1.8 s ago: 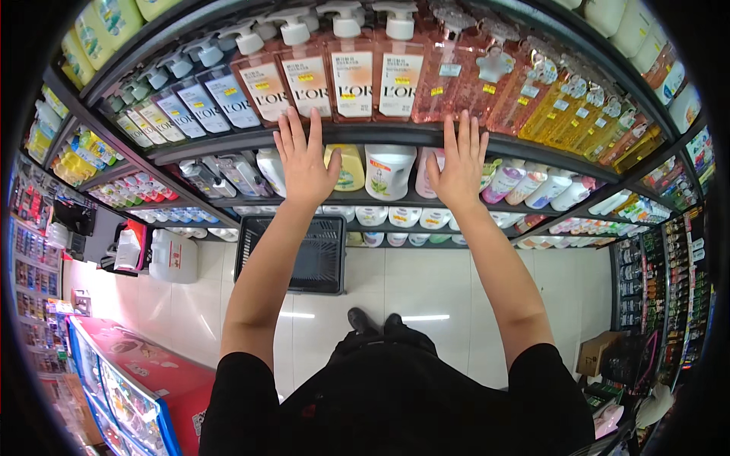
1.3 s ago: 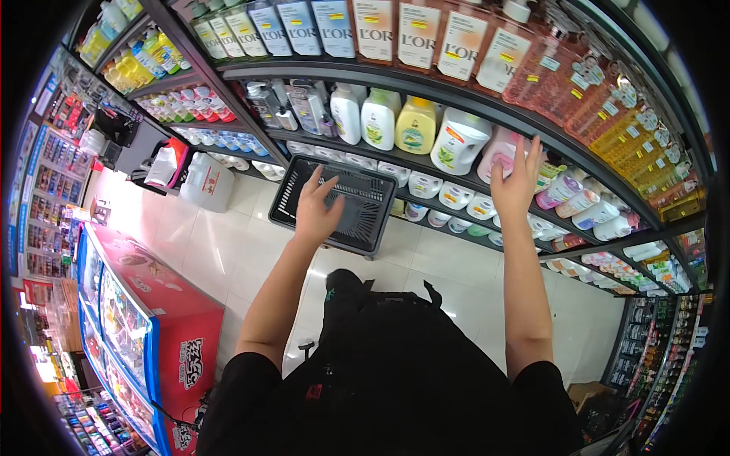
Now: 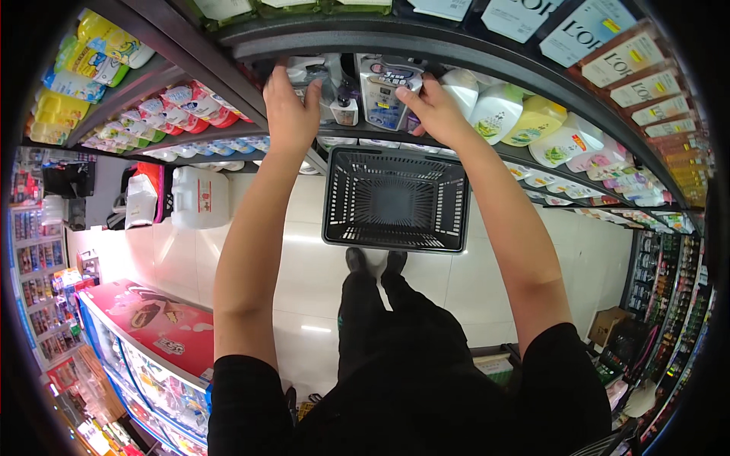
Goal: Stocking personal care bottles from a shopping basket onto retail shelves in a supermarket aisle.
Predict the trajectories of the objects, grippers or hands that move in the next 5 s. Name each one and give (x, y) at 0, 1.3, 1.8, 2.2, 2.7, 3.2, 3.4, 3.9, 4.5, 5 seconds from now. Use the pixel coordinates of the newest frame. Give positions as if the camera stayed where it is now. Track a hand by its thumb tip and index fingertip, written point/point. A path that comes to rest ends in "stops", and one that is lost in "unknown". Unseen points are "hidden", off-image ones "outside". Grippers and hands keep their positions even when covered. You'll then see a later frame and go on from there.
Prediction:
dark Romano pump bottle pack: (308, 84) (341, 202) (359, 228) (350, 213) (354, 186) (386, 175) (379, 184) (372, 181) (364, 173) (364, 173)
white and blue Romano bottle pack: (386, 93) (455, 230) (485, 254) (447, 230) (406, 209) (383, 203) (377, 204) (366, 195) (358, 184) (367, 188)
left hand: (320, 81)/(291, 66) (348, 159)/(339, 136) (351, 166)/(363, 164) (348, 185)/(338, 164) (344, 200)/(345, 175) (371, 183)/(379, 167) (363, 186)/(373, 173) (358, 184)/(367, 173) (331, 186)/(327, 157) (356, 175)/(355, 156)
right hand: (399, 91)/(410, 82) (479, 186)/(462, 178) (499, 205)/(482, 194) (461, 204)/(452, 193) (413, 227)/(417, 209) (387, 220)/(392, 204) (383, 218)/(386, 202) (372, 208)/(370, 191) (368, 197)/(372, 182) (410, 208)/(416, 193)

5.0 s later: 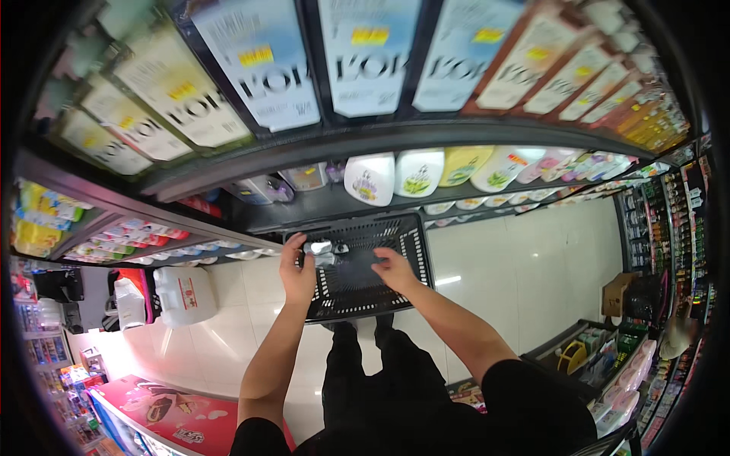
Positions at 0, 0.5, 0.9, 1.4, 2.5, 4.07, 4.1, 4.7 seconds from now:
white pump bottle with purple flower label: (370, 179) (370, 179) (376, 176) (368, 260) (352, 323) (326, 288) stops
white bottle with green pump and leaf label: (419, 172) (419, 172) (424, 165) (438, 238) (429, 301) (328, 273) stops
left hand: (311, 253)/(305, 235) (384, 141)/(366, 126) (375, 155)/(350, 138) (353, 217)/(345, 205) (342, 278)/(338, 263) (338, 308)/(344, 296) (339, 307)/(344, 294) (339, 284)/(339, 269)
right hand: (375, 266)/(377, 249) (434, 154)/(446, 134) (409, 165)/(431, 136) (436, 227)/(442, 195) (434, 282)/(434, 261) (329, 283)/(327, 264) (330, 280)/(328, 262) (370, 293)/(366, 286)

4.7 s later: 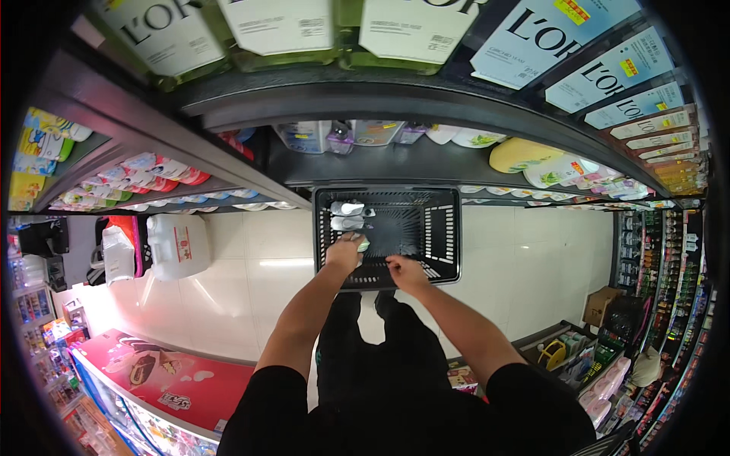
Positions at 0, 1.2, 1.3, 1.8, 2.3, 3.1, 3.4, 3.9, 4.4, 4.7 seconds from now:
yellow pump bottle: (522, 156) (522, 156) (522, 156) (515, 151) (525, 162) (479, 279) (441, 294) (399, 272) (398, 260) (388, 263)
large white handled bottle with green pump: (559, 171) (559, 171) (559, 171) (553, 162) (553, 167) (539, 245) (519, 271) (468, 256) (420, 221) (395, 226)
left hand: (359, 255)/(361, 240) (494, 179)/(486, 157) (517, 159)/(504, 131) (524, 135)/(507, 109) (537, 144)/(517, 127) (464, 237)/(444, 248) (424, 240)/(408, 249) (393, 255)/(381, 246) (404, 267)/(398, 248) (397, 274)/(395, 254)
right hand: (392, 268)/(388, 260) (552, 205)/(553, 194) (573, 185)/(576, 170) (560, 159)/(568, 130) (549, 175)/(548, 152) (538, 238)/(533, 233) (523, 259)/(513, 253) (471, 263)/(468, 250) (422, 225)/(420, 218) (400, 229)/(398, 222)

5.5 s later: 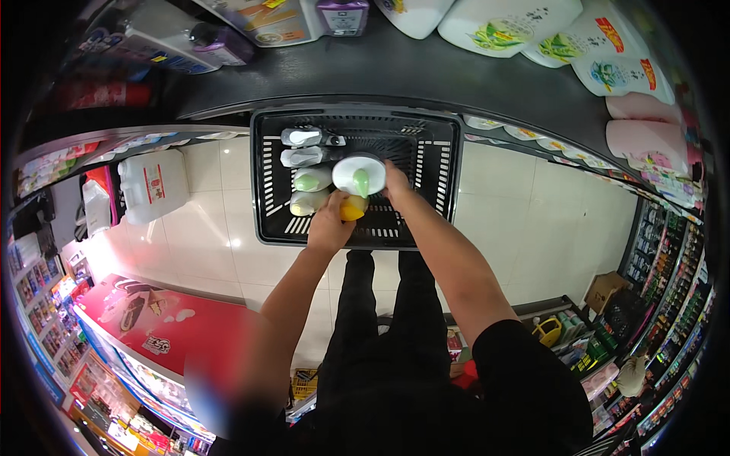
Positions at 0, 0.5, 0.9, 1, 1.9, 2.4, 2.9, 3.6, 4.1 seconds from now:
pink pump bottle: (650, 146) (650, 146) (650, 146) (650, 146) (626, 136) (631, 168) (579, 310) (338, 306) (353, 163)
cream floral bottle with black pump: (648, 154) (648, 154) (648, 154) (648, 154) (644, 153) (649, 189) (621, 275) (534, 256) (450, 172)
left hand: (349, 221)/(345, 198) (347, 225)/(340, 201) (463, 214)/(460, 194) (531, 200)/(529, 173) (635, 122)/(629, 87) (634, 172)/(625, 118) (595, 290)/(594, 238) (336, 313)/(302, 234) (364, 190)/(358, 130)
right hand: (381, 159)/(372, 168) (393, 185)/(383, 191) (532, 197)/(520, 194) (577, 181)/(570, 178) (641, 157)/(647, 131) (652, 191)/(649, 163) (643, 255)/(628, 225) (546, 252)/(543, 235) (453, 188)/(458, 160)

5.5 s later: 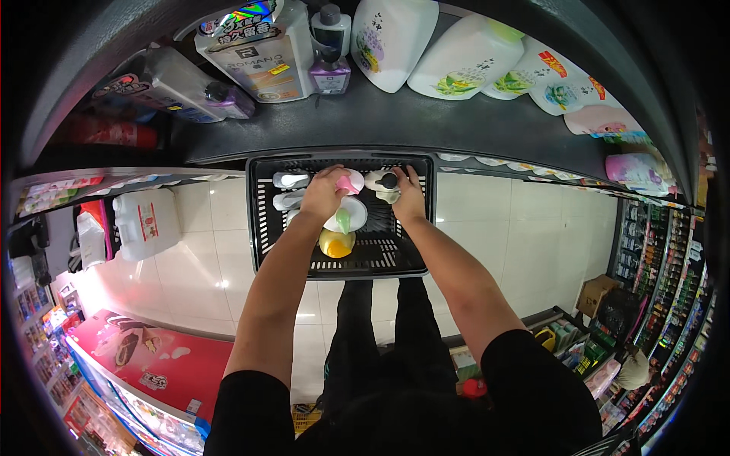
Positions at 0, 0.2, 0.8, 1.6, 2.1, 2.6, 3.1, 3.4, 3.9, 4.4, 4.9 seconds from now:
purple pump bottle: (634, 170) (634, 170) (634, 170) (634, 170) (636, 170) (640, 178) (590, 311) (509, 384) (381, 358) (400, 268) (386, 243)
peach and white pump bottle: (645, 179) (645, 179) (645, 179) (645, 179) (631, 165) (637, 173) (622, 267) (561, 309) (447, 213) (400, 215) (383, 205)
left hand: (346, 191)/(349, 174) (350, 191)/(353, 171) (357, 258)/(349, 237) (578, 248)/(572, 220) (630, 173)/(620, 129) (630, 178)/(624, 151) (586, 285)/(563, 261) (492, 369)/(455, 347) (380, 338)/(330, 332) (402, 273)/(389, 243) (388, 253)/(387, 228)
right hand: (397, 190)/(399, 166) (396, 186)/(410, 163) (457, 244)/(452, 228) (638, 194)/(645, 182) (634, 166)/(636, 145) (633, 185)/(637, 156) (632, 257)/(619, 228) (574, 293)/(558, 259) (442, 219)/(438, 168) (391, 227)/(403, 191) (381, 220)/(389, 188)

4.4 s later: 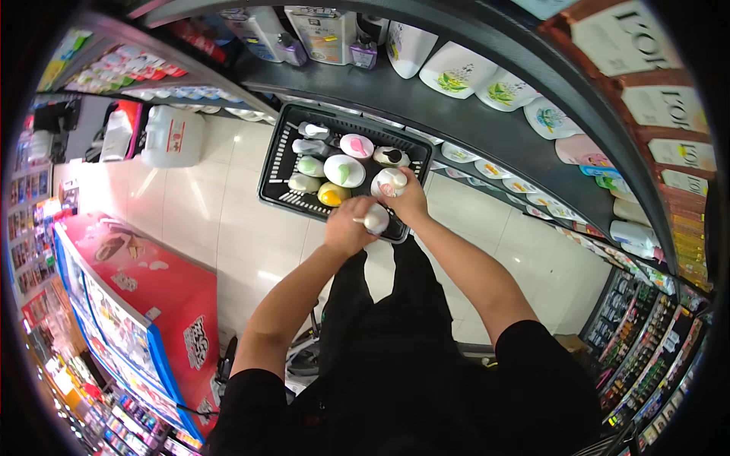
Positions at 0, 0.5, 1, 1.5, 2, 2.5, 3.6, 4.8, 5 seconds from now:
purple pump bottle: (374, 219) (372, 206) (383, 201) (390, 200) (384, 205) (384, 205) (384, 205) hidden hidden
peach and white pump bottle: (390, 184) (380, 176) (378, 173) (378, 173) (378, 173) (378, 173) (378, 173) (378, 173) hidden
white pump bottle with lavender-blue label: (634, 236) (634, 236) (634, 236) (634, 236) (634, 236) (634, 236) (632, 236) (536, 377) (494, 375)
white bottle with pink cap and rose label: (642, 251) (642, 251) (642, 251) (642, 251) (642, 251) (642, 251) (636, 242) (578, 348) (551, 354)
left hand: (376, 231)/(373, 201) (373, 219)/(378, 198) (381, 216)/(387, 193) (380, 217)/(384, 181) (377, 235)/(368, 216) (500, 256)/(499, 233) (633, 239)/(634, 214) (559, 361)/(539, 332) (512, 360)/(491, 326)
right hand: (380, 194)/(400, 169) (376, 191)/(391, 167) (393, 207)/(402, 183) (416, 220)/(416, 202) (494, 245)/(492, 238) (596, 256)/(600, 252) (625, 246)/(637, 229) (589, 336)/(574, 310) (577, 321)/(544, 313)

